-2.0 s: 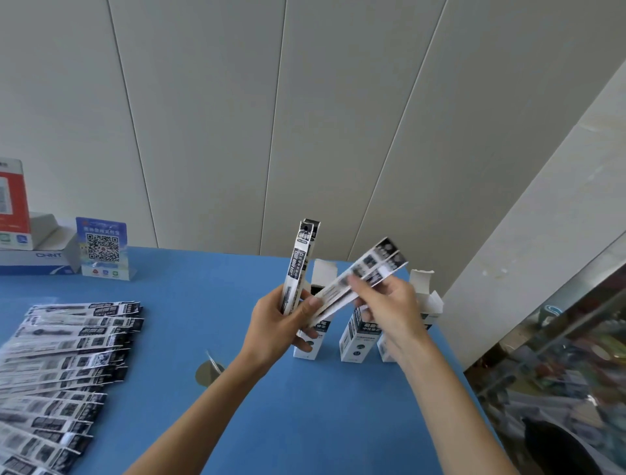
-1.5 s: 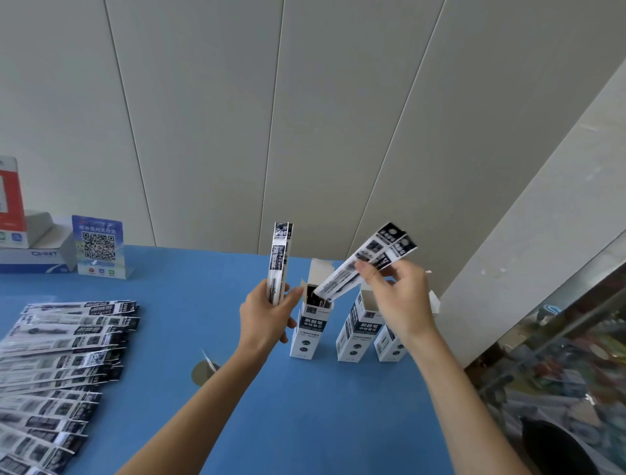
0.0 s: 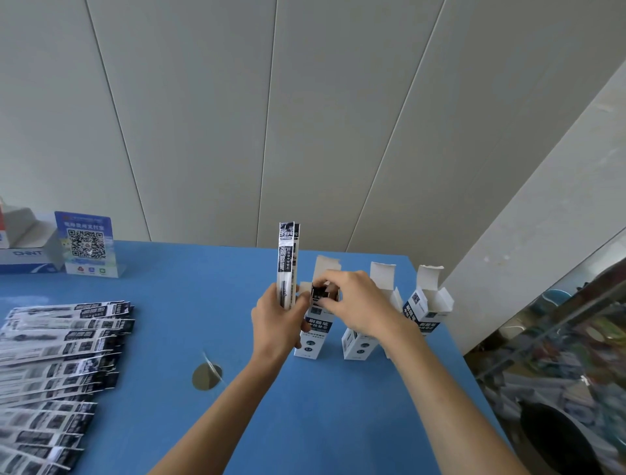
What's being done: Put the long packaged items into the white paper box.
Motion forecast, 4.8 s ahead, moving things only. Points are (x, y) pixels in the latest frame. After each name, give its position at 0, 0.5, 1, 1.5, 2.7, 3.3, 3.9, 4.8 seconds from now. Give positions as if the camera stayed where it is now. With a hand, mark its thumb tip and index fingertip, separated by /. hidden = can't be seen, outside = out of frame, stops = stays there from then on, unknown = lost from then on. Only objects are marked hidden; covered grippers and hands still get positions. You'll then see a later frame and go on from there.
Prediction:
small bunch of black-and-white pen refill packets: (288, 271) (289, 271) (291, 271) (287, 271) (401, 245) (354, 265) (379, 247) (342, 261)
left hand: (306, 292)/(299, 298) (306, 292)/(299, 298) (306, 294)/(300, 299) (308, 292)/(296, 296) (325, 310)/(321, 276) (328, 310)/(322, 286) (325, 312)/(322, 292) (324, 314)/(319, 297)
right hand: (320, 296)/(313, 286) (323, 296)/(319, 289) (320, 301)/(313, 299) (321, 294)/(314, 300) (384, 241)/(395, 254) (338, 264)/(343, 271) (362, 244)/(362, 248) (331, 260)/(362, 272)

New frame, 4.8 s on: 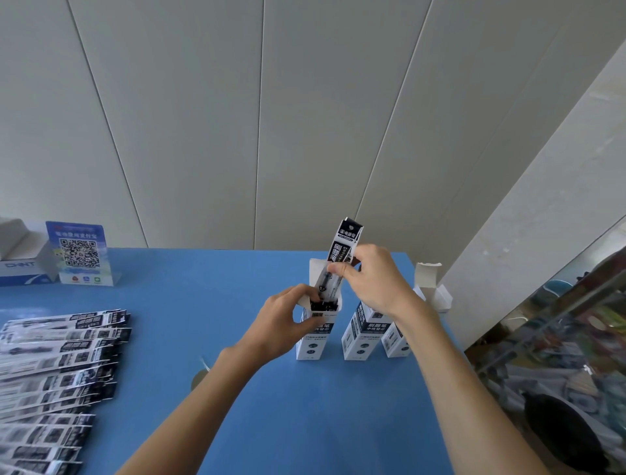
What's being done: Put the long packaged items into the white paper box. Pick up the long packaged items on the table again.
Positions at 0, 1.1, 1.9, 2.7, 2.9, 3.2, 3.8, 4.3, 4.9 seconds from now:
small bunch of black-and-white pen refill packets: (337, 262) (317, 297) hidden hidden hidden hidden hidden hidden hidden
left hand: (321, 316)/(316, 300) (317, 315)/(302, 293) (219, 452)/(196, 411) outside outside outside outside outside outside
right hand: (326, 262)/(358, 273) (318, 287)/(313, 288) (286, 386)/(283, 346) outside outside outside (65, 466)/(90, 428) (54, 473)/(81, 437) (55, 467)/(76, 436)

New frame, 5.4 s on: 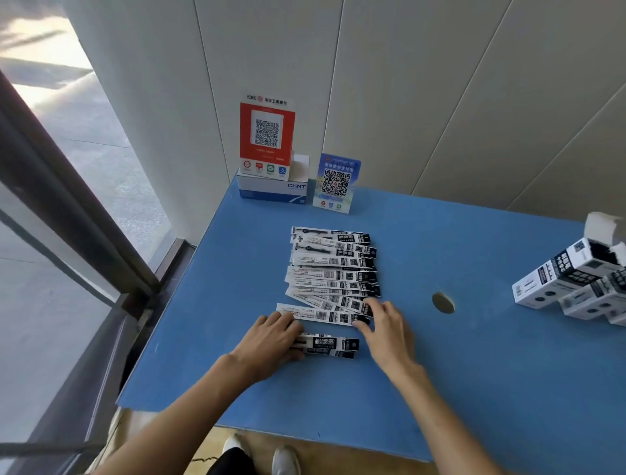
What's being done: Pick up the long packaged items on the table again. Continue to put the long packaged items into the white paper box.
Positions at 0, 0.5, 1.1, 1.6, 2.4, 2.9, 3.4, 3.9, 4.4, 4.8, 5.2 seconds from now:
thick bunch of black-and-white pen refill packets: (311, 344) (304, 342) (304, 342) (300, 303) (502, 376) (552, 330) (550, 239) (559, 216) (562, 217) (552, 222) (553, 222)
pair of black-and-white pen refill packets: (322, 314) (323, 318) (358, 300) (410, 335) outside outside outside outside outside outside outside
left hand: (302, 363)/(293, 342) (300, 344)/(293, 327) (292, 339)/(295, 330) (289, 315)/(278, 313) (512, 405)/(491, 402) (578, 349)/(559, 353) (581, 247)/(560, 258) (596, 230)/(564, 232) (597, 232)/(568, 232) (590, 230)/(566, 238) (588, 228)/(570, 237)
right hand: (355, 318)/(366, 299) (358, 317)/(368, 314) (379, 304)/(380, 303) (436, 334)/(434, 335) outside outside outside outside outside outside outside

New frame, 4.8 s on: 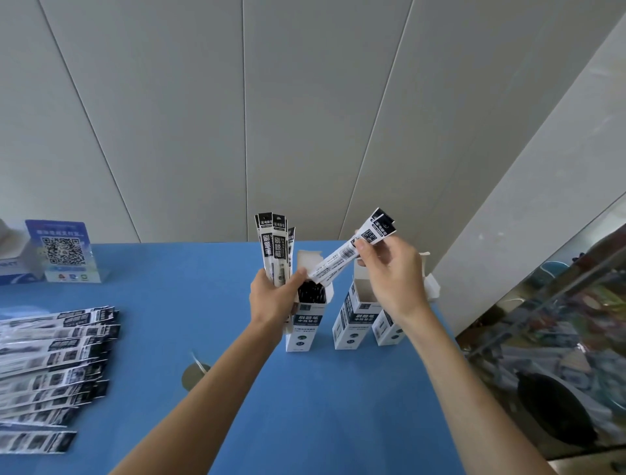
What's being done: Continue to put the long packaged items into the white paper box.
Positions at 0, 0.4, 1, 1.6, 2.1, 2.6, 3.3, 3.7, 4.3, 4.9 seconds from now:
thick bunch of black-and-white pen refill packets: (277, 263) (276, 264) (274, 266) (273, 267) (272, 264) (253, 261) (252, 263) (259, 275) (261, 284) (272, 284)
pair of black-and-white pen refill packets: (350, 249) (328, 251) (311, 274) (309, 288) (303, 291) hidden hidden hidden hidden hidden
pair of black-and-white pen refill packets: hidden hidden hidden hidden hidden hidden (283, 283) (290, 303) (294, 315) (313, 293)
left hand: (302, 268)/(289, 279) (299, 267)/(289, 279) (299, 268)/(290, 277) (299, 268)/(290, 279) (297, 267)/(287, 278) (280, 263)/(265, 279) (266, 268)/(263, 292) (288, 289)/(286, 286) (284, 297)/(281, 297) (303, 309)/(293, 297)
right hand: (358, 239)/(354, 243) (334, 234)/(335, 243) (304, 279)/(312, 266) (310, 276)/(309, 274) (304, 279)/(301, 281) (298, 264)/(294, 260) (299, 256)/(296, 264) (298, 274)/(295, 280) (298, 286)/(301, 279) (309, 278)/(308, 280)

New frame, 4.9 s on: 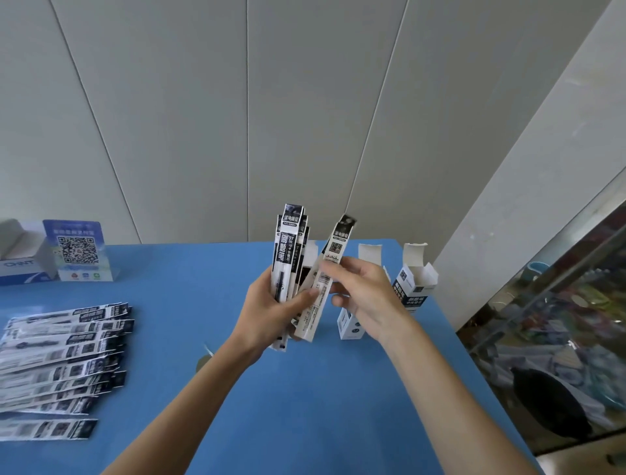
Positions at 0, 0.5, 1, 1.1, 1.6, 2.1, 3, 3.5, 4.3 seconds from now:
thick bunch of black-and-white pen refill packets: (288, 269) (249, 261) (272, 256) (272, 256) (270, 256) (272, 257) (279, 256) stops
pair of black-and-white pen refill packets: (324, 278) (378, 207) (322, 219) (319, 221) (313, 229) (319, 225) (309, 233) (307, 252) (303, 278)
left hand: (317, 291)/(306, 281) (276, 271)/(258, 278) (290, 272)/(278, 270) (289, 272)/(278, 271) (290, 273)/(279, 272) (290, 273)/(280, 273) (291, 273)/(291, 276) (291, 273)/(292, 278) (292, 275)/(294, 273)
right hand: (321, 264)/(318, 266) (370, 209)/(370, 228) (315, 221)/(322, 241) (312, 224)/(320, 241) (307, 235)/(319, 250) (314, 232)/(326, 247) (303, 235)/(320, 251) (303, 247)/(319, 257) (303, 269)/(302, 271)

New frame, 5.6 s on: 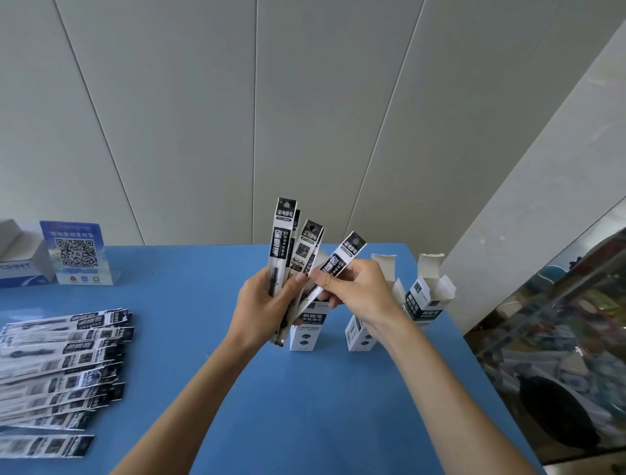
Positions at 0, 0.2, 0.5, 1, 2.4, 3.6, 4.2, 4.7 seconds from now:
pair of black-and-white pen refill packets: (326, 276) (319, 281) (319, 285) (314, 281) (351, 244) (317, 274) (311, 287) (309, 291)
right hand: (310, 272)/(316, 279) (308, 275)/(316, 282) (308, 276)/(315, 283) (301, 275)/(310, 282) (343, 242)/(355, 258) (311, 268)/(322, 271) (303, 281)/(318, 281) (308, 282)/(308, 284)

